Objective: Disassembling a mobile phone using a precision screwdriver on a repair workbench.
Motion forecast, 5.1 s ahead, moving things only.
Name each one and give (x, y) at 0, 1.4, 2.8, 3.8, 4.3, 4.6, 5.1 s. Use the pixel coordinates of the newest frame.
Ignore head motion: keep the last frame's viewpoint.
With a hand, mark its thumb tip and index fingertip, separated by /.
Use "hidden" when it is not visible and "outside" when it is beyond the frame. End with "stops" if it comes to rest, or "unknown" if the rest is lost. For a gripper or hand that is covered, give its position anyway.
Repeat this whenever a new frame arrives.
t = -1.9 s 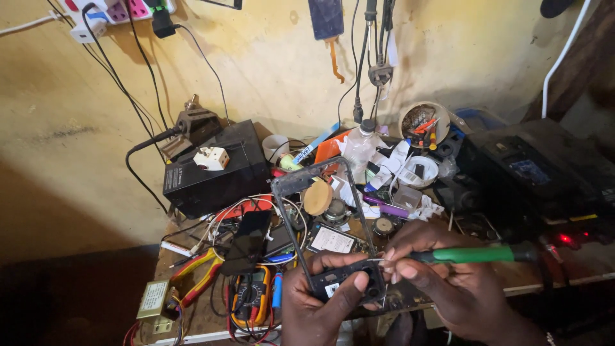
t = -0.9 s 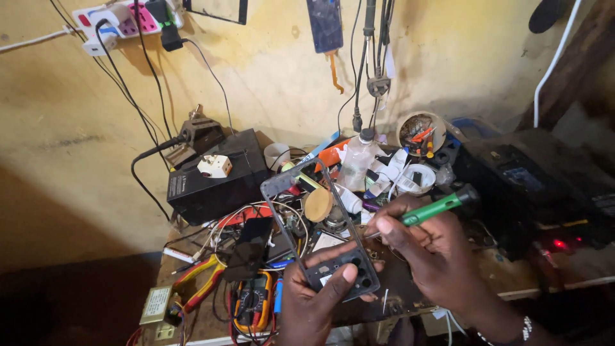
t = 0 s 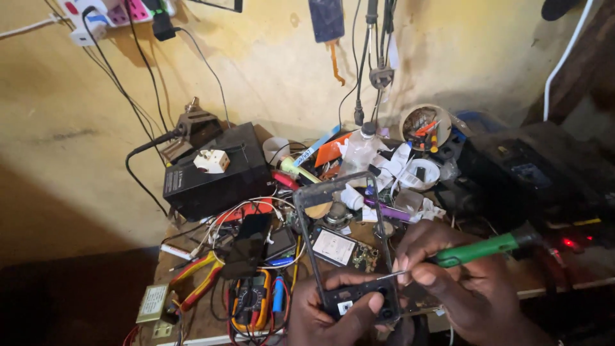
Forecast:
black phone housing frame: (348, 255) (335, 255) (315, 255) (317, 257) (361, 283) (358, 281) (323, 278)
green-handled precision screwdriver: (466, 254) (502, 263) outside (435, 325) (483, 294) (471, 291) (435, 329)
left hand: (382, 293)/(385, 286) (363, 284)/(366, 283) (341, 289)/(351, 289) (324, 279)/(349, 250) (266, 275)/(330, 241) (307, 280)/(338, 233) (355, 293)/(351, 264)
right hand: (422, 268)/(407, 271) (446, 287)/(418, 266) (394, 333)/(396, 325) (383, 306)/(360, 280) (421, 281)/(405, 289) (416, 284)/(401, 288) (387, 311)/(368, 310)

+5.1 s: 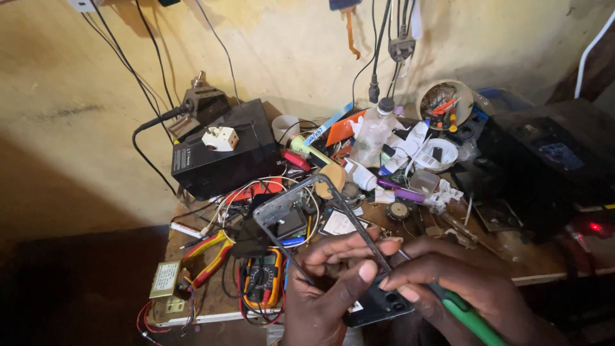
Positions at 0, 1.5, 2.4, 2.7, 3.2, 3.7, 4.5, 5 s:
black phone housing frame: (338, 255) (359, 286) (371, 289) stops
green-handled precision screwdriver: (459, 309) (521, 301) (469, 272) (469, 273) (471, 283) (477, 273) (474, 276) (477, 263)
left hand: (373, 271)/(368, 242) (386, 282)/(381, 278) (407, 298)/(400, 293) (406, 297)/(402, 293) (405, 294)/(397, 290) (403, 290)/(400, 283) (410, 306)/(403, 295) (406, 293)/(404, 288)
right hand: (407, 290)/(385, 289) (454, 266)/(411, 241) (403, 264)/(412, 287) (403, 263)/(407, 286) (403, 267)/(405, 280) (410, 270)/(409, 280) (407, 273)/(417, 295) (414, 265)/(408, 272)

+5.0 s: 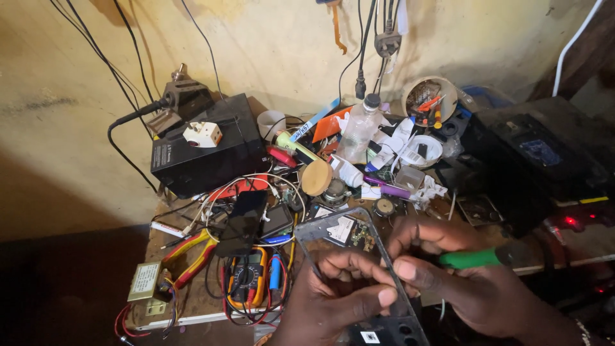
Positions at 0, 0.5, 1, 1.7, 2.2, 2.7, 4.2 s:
black phone housing frame: (361, 284) (319, 302) (304, 295) (387, 279) (413, 265) (428, 262) (406, 248)
green-handled precision screwdriver: (463, 259) (424, 307) (436, 317) (470, 257) (516, 243) (519, 237) (501, 236)
left hand: (394, 291)/(391, 286) (297, 227)/(319, 224) (278, 227)/(301, 210) (376, 291)/(412, 233) (371, 275)/(383, 278) (388, 289)/(393, 290) (405, 308)/(396, 304)
right hand: (401, 263)/(395, 270) (388, 345)/(369, 301) (380, 311)/(369, 299) (416, 234)/(400, 217) (455, 205)/(431, 197) (442, 220)/(433, 194) (443, 240)/(445, 174)

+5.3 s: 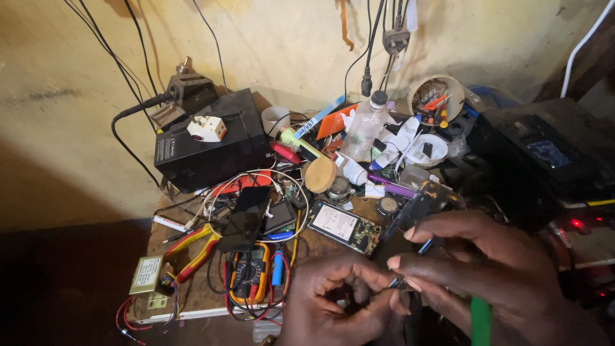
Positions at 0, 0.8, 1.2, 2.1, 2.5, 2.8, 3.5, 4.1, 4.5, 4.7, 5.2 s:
black phone housing frame: (408, 240) (414, 267) (419, 295) (415, 292) (410, 276) (399, 269) (406, 271) (407, 274) (404, 273) (406, 274) (411, 273)
green-handled precision screwdriver: (480, 317) (520, 250) (515, 274) (505, 265) (497, 321) (453, 326) (467, 344) outside outside outside outside
left hand: (405, 290)/(396, 295) (383, 281)/(381, 289) (376, 285)/(394, 280) (379, 281)/(382, 313) (355, 269)/(379, 285) (347, 266)/(363, 287) (352, 267)/(364, 293) (354, 279)/(381, 293) (353, 273)/(368, 295) (354, 279)/(369, 303) (358, 288)/(391, 295)
right hand: (417, 276)/(396, 261) (445, 230)/(433, 199) (432, 255)/(405, 230) (438, 246)/(423, 201) (474, 311)/(476, 322) (421, 326)/(427, 303) outside/(407, 324) (404, 333)/(405, 330) (413, 342)/(406, 327) (411, 337)/(413, 336) (409, 332)/(424, 334)

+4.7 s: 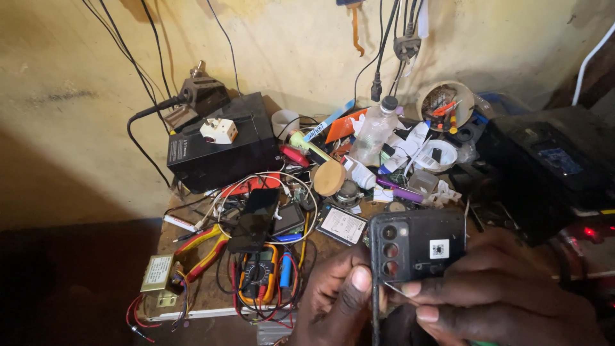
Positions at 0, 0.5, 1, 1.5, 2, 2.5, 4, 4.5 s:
black phone housing frame: (415, 269) (420, 268) (419, 267) (424, 270) (426, 270) (423, 268) (413, 279) (414, 285)
green-handled precision screwdriver: (480, 343) (490, 342) (492, 332) (507, 333) (514, 335) (511, 330) (531, 307) (525, 329)
left hand: (364, 273)/(378, 298) (368, 281)/(400, 290) (371, 282)/(398, 294) (381, 289)/(394, 312) (384, 292)/(410, 304) (377, 278)/(395, 295) (394, 286)/(412, 228) (403, 297)/(418, 279)
right hand: (420, 331)/(422, 330) (417, 326)/(432, 329) (428, 323)/(429, 318) (434, 327)/(446, 323) (434, 328)/(450, 332) (473, 325)/(454, 313) (455, 264)/(410, 249) (457, 304)/(433, 266)

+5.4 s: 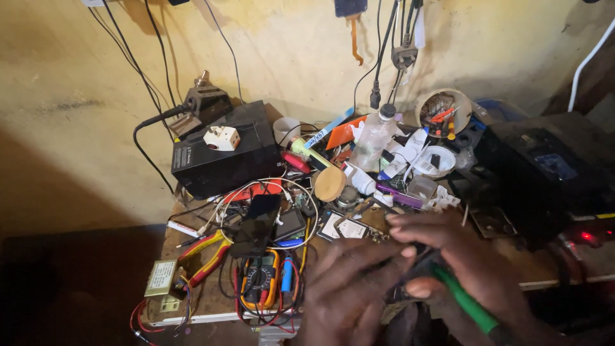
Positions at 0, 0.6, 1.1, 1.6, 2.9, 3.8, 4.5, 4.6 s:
black phone housing frame: (408, 269) (400, 267) (398, 275) (388, 276) (385, 255) (399, 264) (377, 278) (375, 277)
green-handled precision screwdriver: (463, 298) (497, 296) (487, 285) (469, 278) (450, 267) (480, 279) (443, 311) (450, 306)
left hand: (387, 278)/(410, 256) (377, 270)/(405, 256) (384, 274)/(398, 271) (392, 272)/(401, 278) (390, 280)/(403, 277) (387, 269)/(402, 263) (420, 296)/(372, 285) (421, 290)/(377, 283)
right hand: (415, 286)/(397, 232) (431, 264)/(394, 233) (433, 268)/(420, 271) (419, 286)/(441, 284) (401, 286)/(431, 278) (434, 272)/(418, 261) (416, 304)/(396, 280) (415, 298)/(397, 276)

